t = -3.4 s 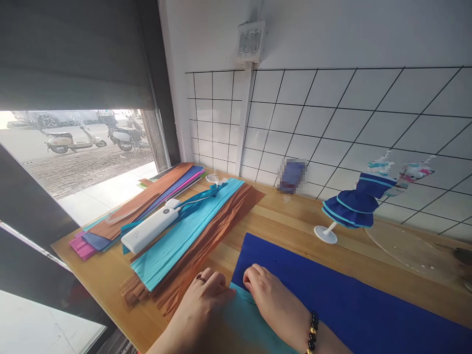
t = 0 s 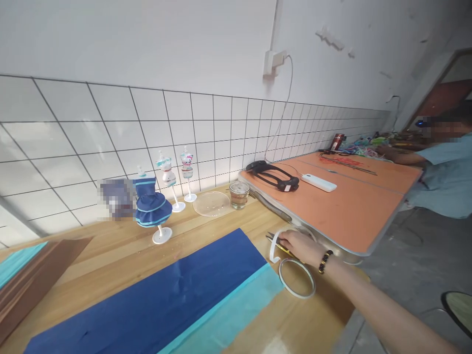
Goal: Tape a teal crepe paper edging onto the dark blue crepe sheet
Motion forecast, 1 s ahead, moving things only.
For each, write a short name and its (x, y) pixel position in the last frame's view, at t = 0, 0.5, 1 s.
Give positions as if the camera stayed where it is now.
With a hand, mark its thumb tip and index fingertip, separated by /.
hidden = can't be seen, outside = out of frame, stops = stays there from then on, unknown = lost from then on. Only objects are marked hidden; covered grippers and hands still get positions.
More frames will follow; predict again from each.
black and yellow thread snips: (281, 245) (294, 252) (305, 282)
right hand: (279, 244)/(280, 242) (299, 242)/(303, 252) (307, 280)/(311, 294)

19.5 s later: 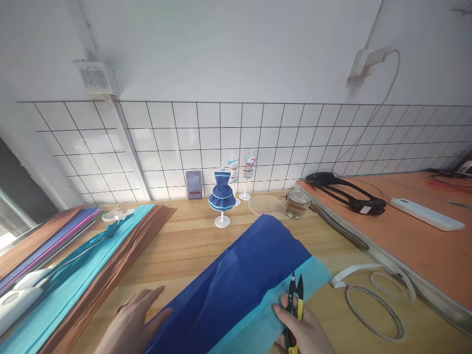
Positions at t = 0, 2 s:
dark blue crepe sheet with teal edging: (240, 290) outside
black and yellow thread snips: (295, 308) (161, 218)
left hand: (163, 307)/(159, 292) outside
right hand: (273, 301)/(286, 307) (155, 227)/(153, 230)

